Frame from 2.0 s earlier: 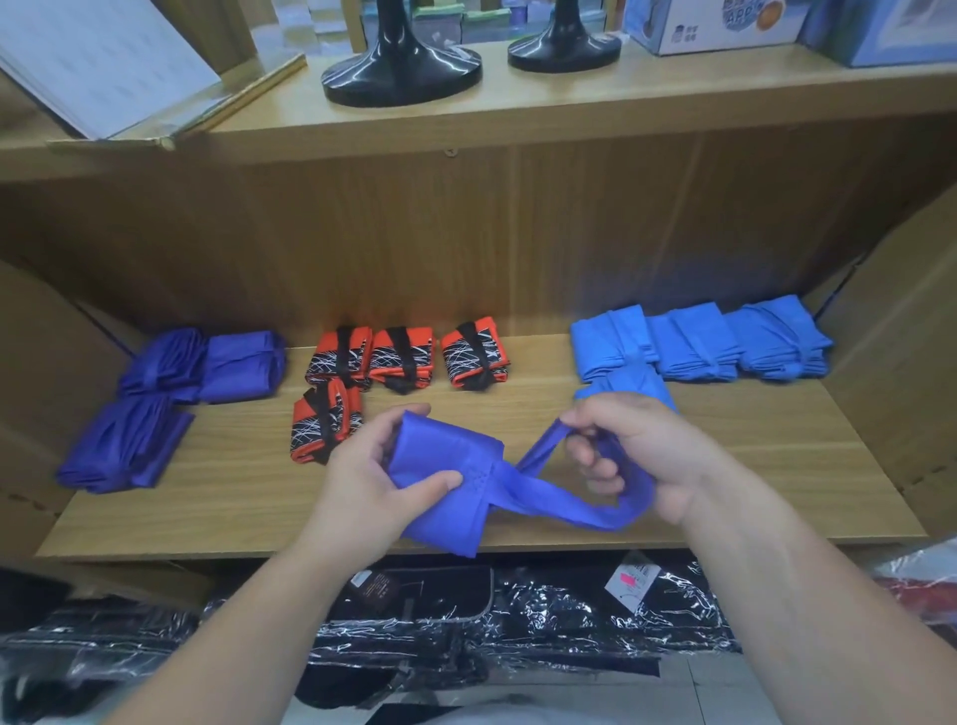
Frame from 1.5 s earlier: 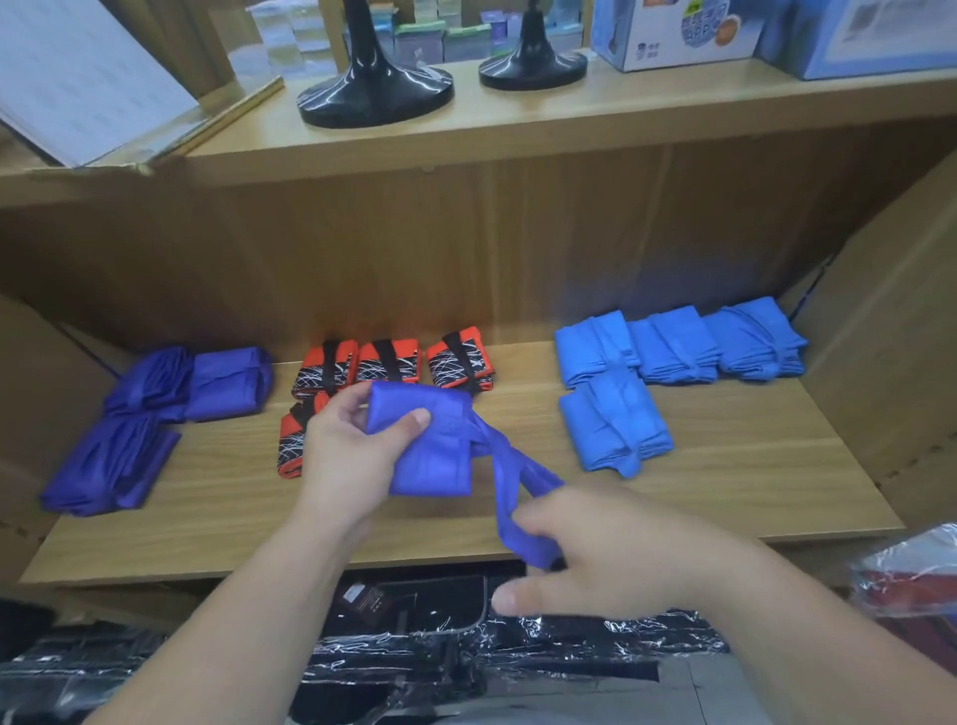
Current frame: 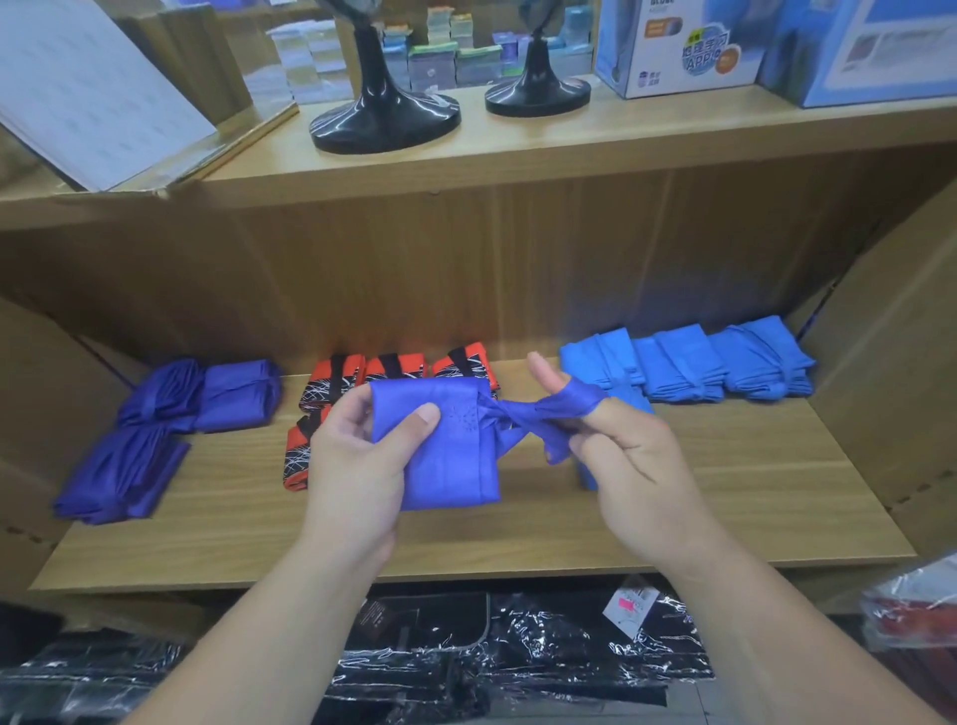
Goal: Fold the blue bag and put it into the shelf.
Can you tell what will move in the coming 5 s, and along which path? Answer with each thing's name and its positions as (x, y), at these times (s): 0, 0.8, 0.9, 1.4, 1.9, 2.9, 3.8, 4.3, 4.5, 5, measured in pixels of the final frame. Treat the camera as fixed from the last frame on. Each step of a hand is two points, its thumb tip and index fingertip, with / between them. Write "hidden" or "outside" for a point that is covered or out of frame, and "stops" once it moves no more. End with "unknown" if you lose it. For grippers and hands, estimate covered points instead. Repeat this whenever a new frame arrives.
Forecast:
folded dark blue bag: (441, 442) (418, 420) (418, 418) (426, 427) (404, 439) (431, 439) (479, 445) (456, 485) (465, 520) (483, 550)
left hand: (435, 411)/(414, 395) (391, 395)/(374, 392) (389, 393)/(372, 387) (404, 399)/(385, 388) (401, 405)/(374, 392) (409, 419)/(397, 408) (495, 442)/(477, 413) (466, 479)/(456, 446) (474, 519)/(470, 481) (490, 555)/(479, 516)
right hand: (574, 437)/(531, 370) (524, 481)/(518, 491) (493, 471)/(504, 484) (472, 475)/(474, 443) (546, 471)/(540, 476) (463, 551)/(460, 409) (497, 442)/(487, 399) (523, 499)/(588, 488) (576, 371)/(514, 426) (553, 423)/(499, 408)

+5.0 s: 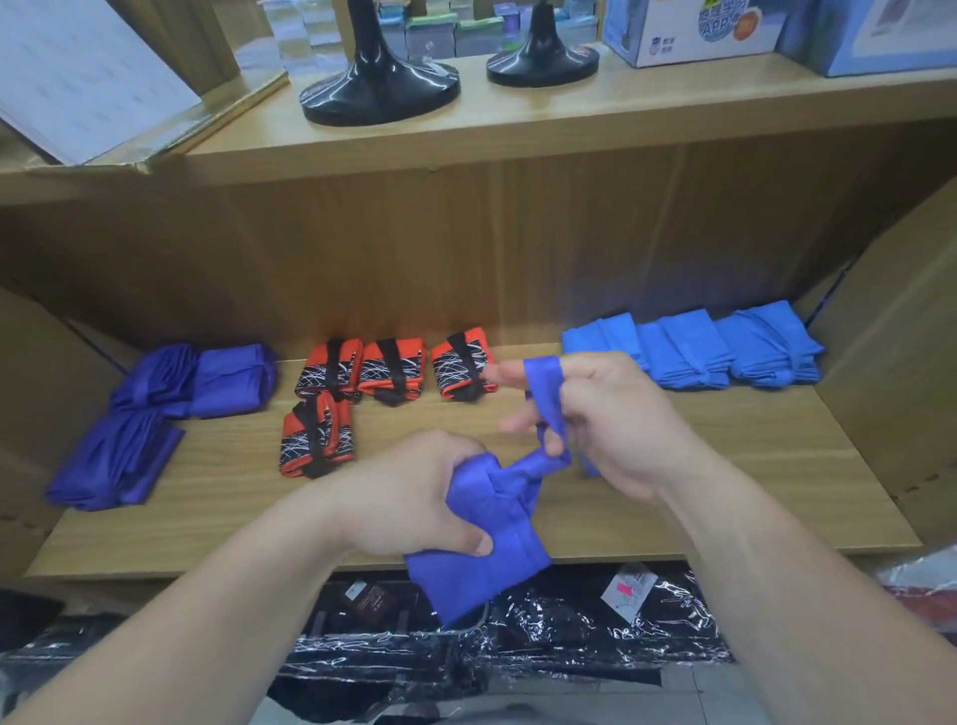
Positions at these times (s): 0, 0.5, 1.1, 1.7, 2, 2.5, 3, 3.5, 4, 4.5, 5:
folded dark blue bag: (483, 541) (483, 526) (508, 421) (471, 434) (451, 418) (452, 472) (444, 387) (409, 371) (488, 416) (432, 416) (390, 428)
left hand: (490, 545)/(479, 506) (490, 528)/(481, 467) (501, 437)/(483, 410) (452, 423)/(469, 398) (431, 408)/(442, 383) (448, 456)/(472, 428) (442, 379)/(438, 363) (395, 363)/(392, 353) (499, 416)/(484, 358) (429, 409)/(436, 388) (396, 421)/(396, 394)
right hand: (556, 411)/(500, 396) (507, 453)/(504, 456) (536, 402)/(533, 387) (538, 443)/(526, 407) (556, 380)/(566, 353) (510, 474)/(495, 414) (536, 375)/(542, 334) (492, 455)/(479, 405) (508, 417)/(497, 386) (480, 457)/(486, 410) (552, 442)/(538, 451)

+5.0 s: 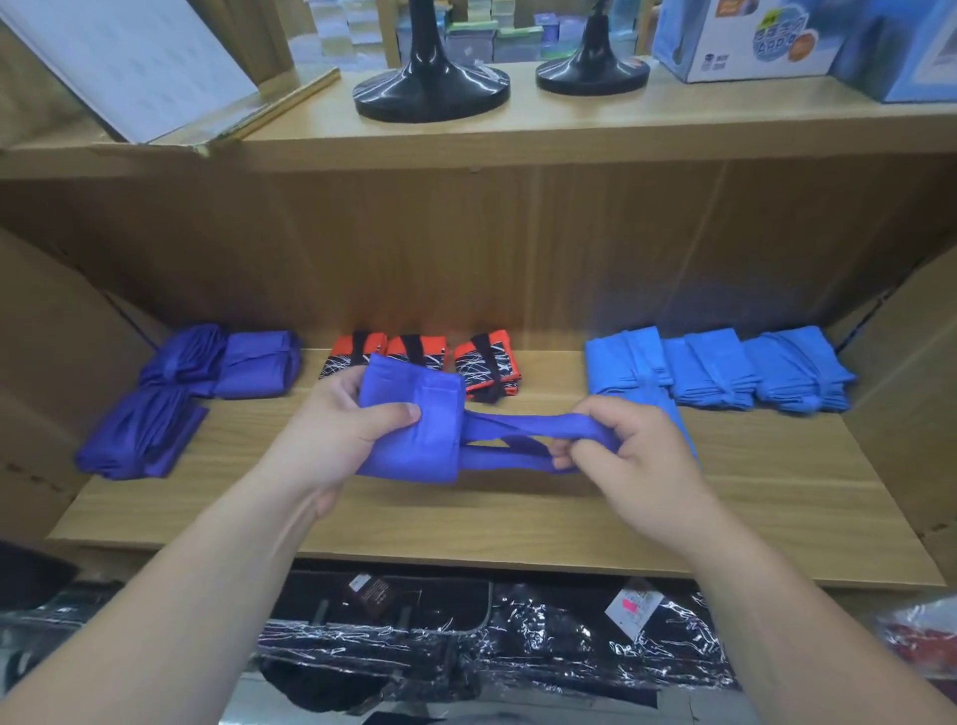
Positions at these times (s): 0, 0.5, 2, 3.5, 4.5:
folded dark blue bag: (416, 422) (401, 392) (488, 507) (497, 488) (570, 578)
left hand: (422, 415)/(423, 388) (406, 377)/(401, 357) (516, 498)/(529, 480) (499, 449)/(487, 439) (594, 550)/(574, 547)
right hand: (576, 449)/(562, 455) (553, 509)/(540, 504) (516, 488)/(490, 415) (543, 447)/(522, 464) (566, 400)/(584, 429)

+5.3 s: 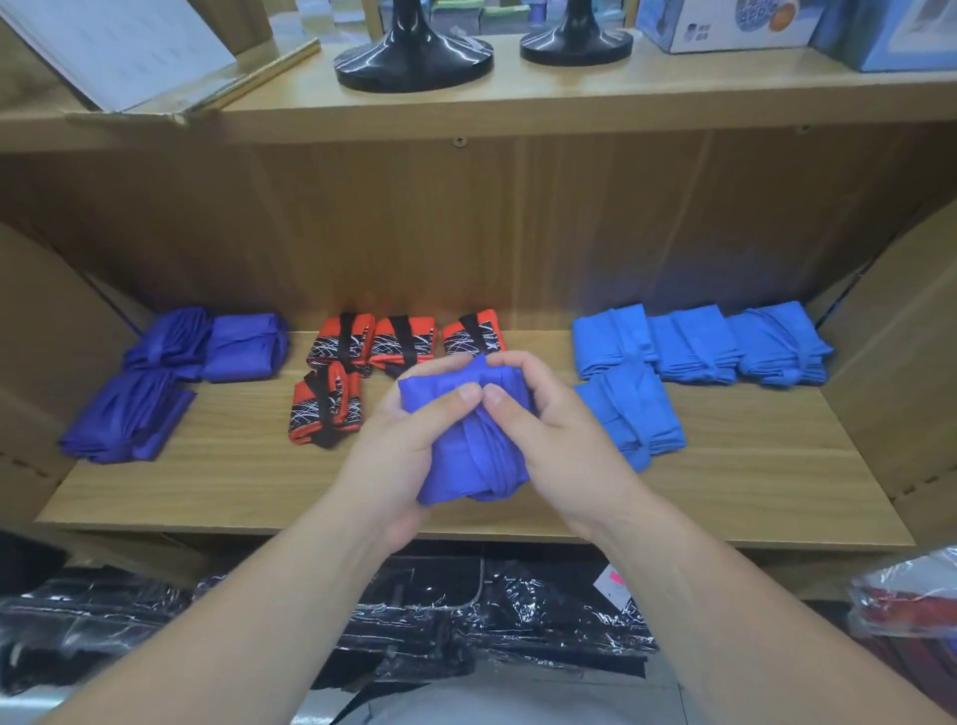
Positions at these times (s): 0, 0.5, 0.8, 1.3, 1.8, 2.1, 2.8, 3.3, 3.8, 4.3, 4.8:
folded dark blue bag: (468, 433) (361, 454) (251, 463) (122, 441) (82, 420) (92, 416) (133, 390) (178, 395) (178, 394) (178, 394) hidden
left hand: (479, 396)/(473, 366) (362, 417)/(361, 388) (256, 424)/(262, 398) (154, 408)/(158, 362) (128, 379)/(98, 387) (127, 389)/(127, 376) (149, 368)/(153, 371) (90, 402)/(117, 382) (151, 449)/(153, 417) (214, 437)/(225, 416) outside/(731, 670)
right hand: (483, 387)/(473, 369) (378, 408)/(367, 390) (276, 418)/(266, 405) (146, 396)/(172, 378) (121, 373)/(145, 375) (137, 366)/(162, 371) (172, 374)/(209, 352) (202, 391)/(237, 374) (209, 398)/(233, 400) (308, 456)/(315, 465) outside

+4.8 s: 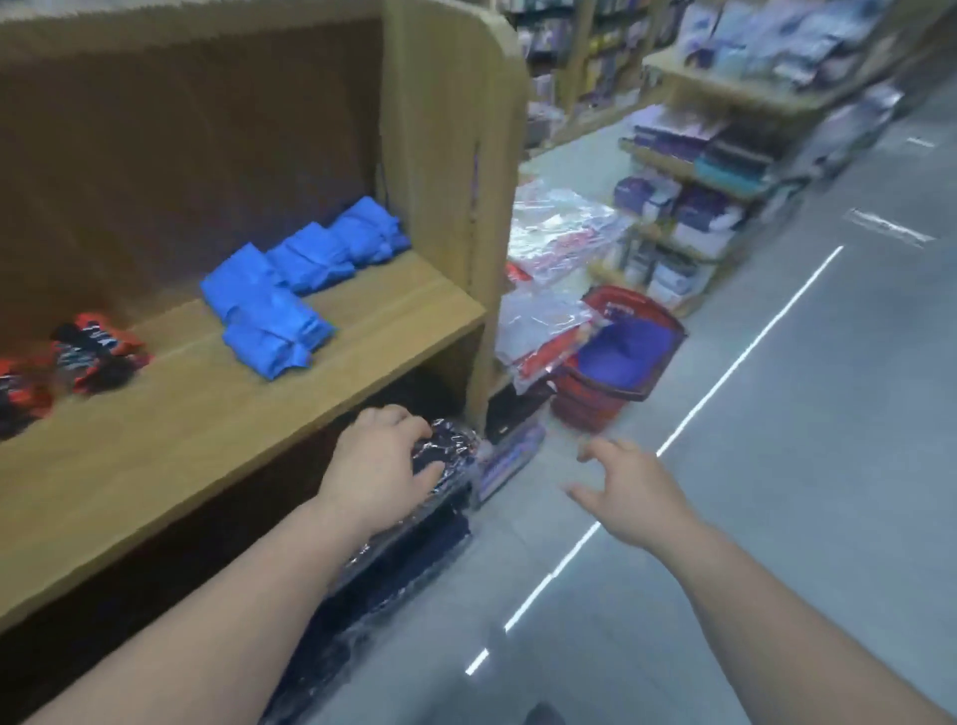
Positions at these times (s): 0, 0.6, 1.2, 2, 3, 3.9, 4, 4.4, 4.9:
dark blue tote bag: (625, 354) (625, 354) (625, 354) (625, 354) (646, 306) (708, 169) (718, 163) (760, 212) (735, 425)
left hand: (440, 465)/(425, 441) (663, 368)/(649, 356) (672, 277)/(653, 276) (610, 376)/(596, 385) (602, 343)/(605, 344) (697, 198)/(703, 189) (733, 187)/(721, 186) (822, 348)/(807, 321) (821, 669)/(796, 621)
right hand: (562, 488)/(579, 468) (747, 388)/(753, 383) (720, 276)/(720, 279) (633, 321)/(625, 315) (645, 269)/(648, 275) (691, 150)/(681, 150) (688, 149)/(678, 147) (689, 158)/(688, 155) (623, 301)/(621, 307)

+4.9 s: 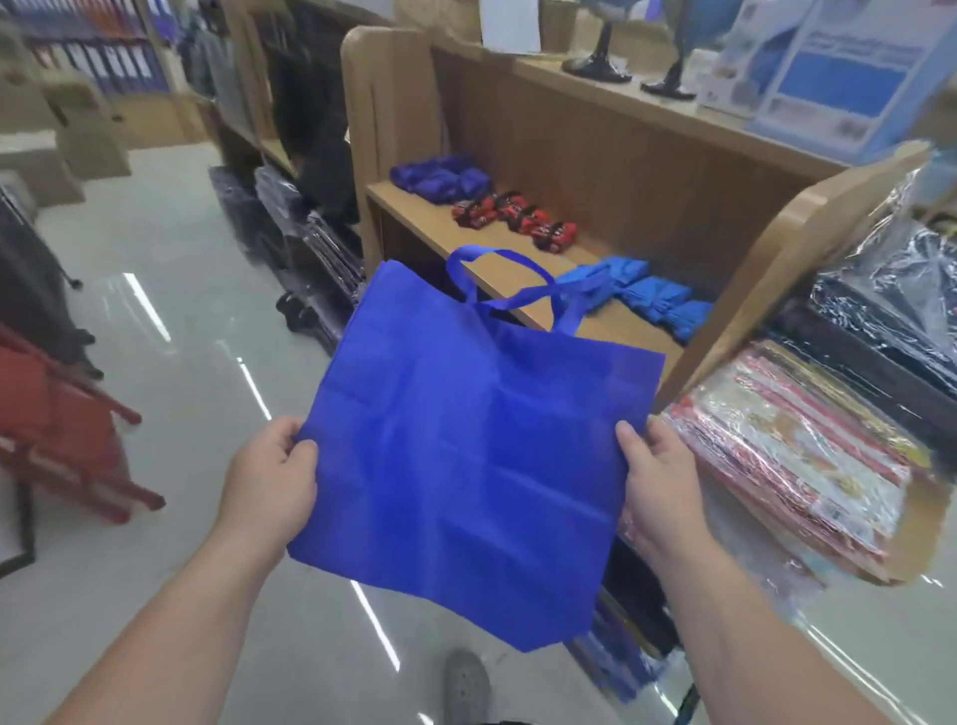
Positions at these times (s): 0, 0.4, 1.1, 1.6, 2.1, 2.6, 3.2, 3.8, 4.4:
dark blue tote bag: (471, 456) (448, 285) (485, 222) (478, 219) (485, 222) (488, 212) (488, 225) stops
left hand: (303, 449)/(331, 447) (329, 272)/(348, 268) (411, 194)/(421, 196) (420, 203)/(421, 204) (398, 242)/(429, 234) (422, 209)/(425, 210) (428, 217)/(420, 210) (432, 225)/(426, 215) (413, 226)/(426, 223)
right hand: (618, 425)/(603, 414) (555, 275)/(544, 269) (582, 214)/(575, 214) (474, 252)/(497, 254) (462, 277)/(493, 250) (493, 284)/(494, 266) (521, 276)/(520, 279) (524, 287)/(522, 278) (499, 292)/(509, 275)

